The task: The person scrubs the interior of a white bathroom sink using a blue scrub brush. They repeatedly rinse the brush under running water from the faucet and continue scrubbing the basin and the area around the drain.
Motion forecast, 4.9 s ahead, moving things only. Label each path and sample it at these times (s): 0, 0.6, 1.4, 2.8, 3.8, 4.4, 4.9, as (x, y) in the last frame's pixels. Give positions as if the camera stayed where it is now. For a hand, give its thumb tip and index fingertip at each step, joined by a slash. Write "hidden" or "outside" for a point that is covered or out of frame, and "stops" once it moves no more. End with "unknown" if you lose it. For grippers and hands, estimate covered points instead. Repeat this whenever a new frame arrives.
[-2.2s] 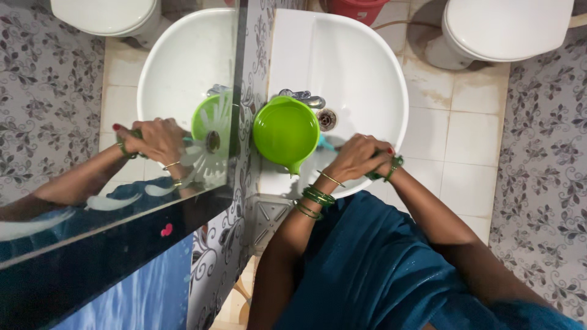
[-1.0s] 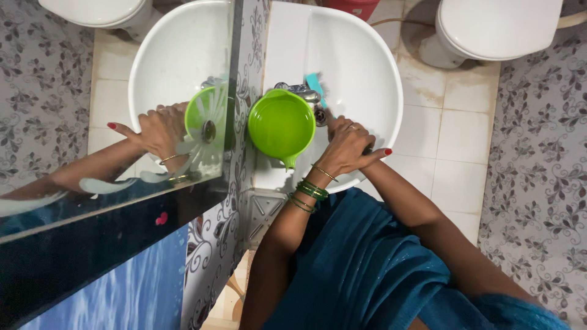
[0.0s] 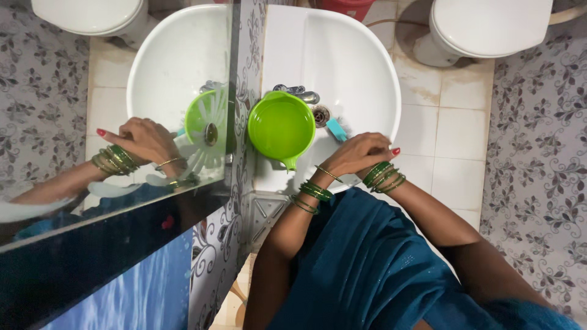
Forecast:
blue scrub brush: (340, 135) (344, 133) (342, 170) (325, 138) (333, 72) (340, 158) (335, 189)
left hand: (392, 157)/(388, 153) (396, 156)/(402, 145) (412, 194)/(416, 181) (380, 169)/(367, 168) (397, 108)/(393, 105) (411, 169)/(401, 164) (421, 228)/(410, 210)
right hand: (354, 145)/(346, 142) (377, 137)/(368, 133) (371, 169)/(369, 164) (331, 159)/(334, 150) (339, 104)/(341, 97) (351, 166)/(354, 160) (356, 194)/(364, 188)

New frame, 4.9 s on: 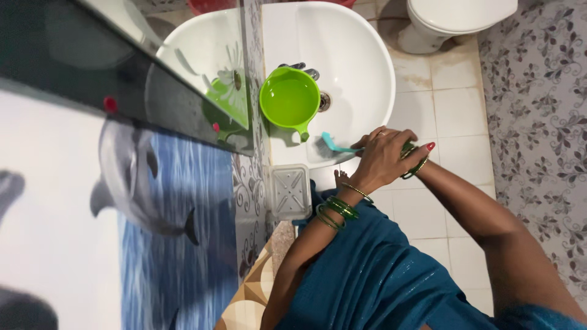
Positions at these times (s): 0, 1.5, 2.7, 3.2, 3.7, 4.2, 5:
blue scrub brush: (339, 148) (376, 62) (344, 45) (338, 20) (361, 104) (325, 143) (322, 51)
left hand: (427, 152)/(414, 142) (442, 67)/(439, 54) (396, 53)/(395, 36) (399, 31)/(398, 12) (422, 105)/(420, 96) (383, 129)/(377, 133) (369, 74)/(369, 75)
right hand: (361, 149)/(367, 143) (393, 74)/(389, 61) (359, 61)/(356, 50) (358, 33)/(352, 14) (383, 114)/(382, 102) (349, 149)/(346, 136) (330, 72)/(333, 56)

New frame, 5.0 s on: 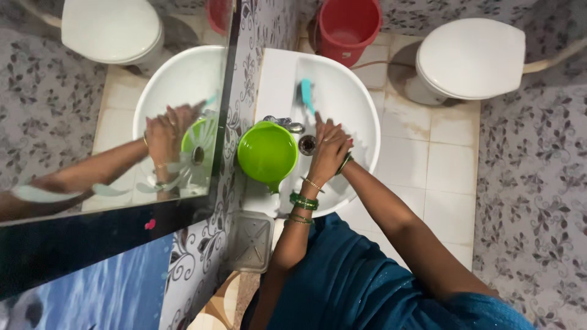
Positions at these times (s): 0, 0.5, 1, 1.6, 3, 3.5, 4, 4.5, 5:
blue scrub brush: (309, 103) (307, 109) (297, 167) (301, 198) (311, 100) (299, 169) (289, 222) (293, 189) (310, 99)
left hand: (349, 142)/(350, 141) (353, 140)/(347, 142) (353, 174)/(344, 177) (380, 230)/(358, 222) (365, 139)/(354, 143) (363, 186)/(346, 188) (382, 249)/(356, 239) (362, 198)/(342, 200) (358, 150)/(349, 152)
right hand: (314, 125)/(320, 108) (312, 133)/(316, 116) (312, 169)/(316, 152) (353, 192)/(358, 176) (313, 126)/(317, 110) (306, 185)/(315, 175) (305, 229)/(304, 222) (311, 203)/(305, 191) (312, 135)/(312, 114)

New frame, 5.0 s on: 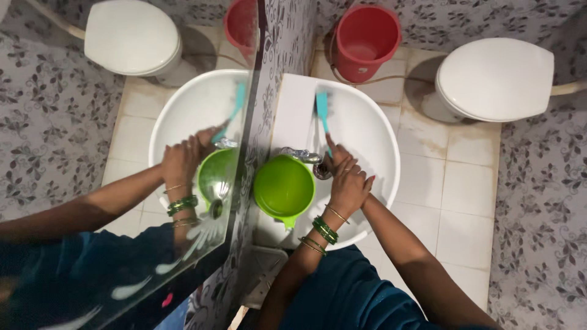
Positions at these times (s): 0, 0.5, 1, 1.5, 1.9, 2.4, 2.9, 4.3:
blue scrub brush: (325, 119) (315, 141) (303, 220) (334, 228) (351, 144) (349, 106) (355, 191) (348, 91)
left hand: (372, 178)/(362, 178) (376, 181)/(361, 183) (378, 244)/(357, 242) (410, 297)/(398, 260) (408, 191)/(399, 170) (412, 165)/(406, 134) (421, 246)/(405, 217) (410, 150)/(399, 115)
right hand: (325, 156)/(325, 135) (322, 171)/(323, 154) (312, 236)/(314, 222) (355, 236)/(357, 226) (362, 159)/(363, 153) (369, 115)/(365, 102) (378, 198)/(376, 188) (366, 94)/(364, 86)

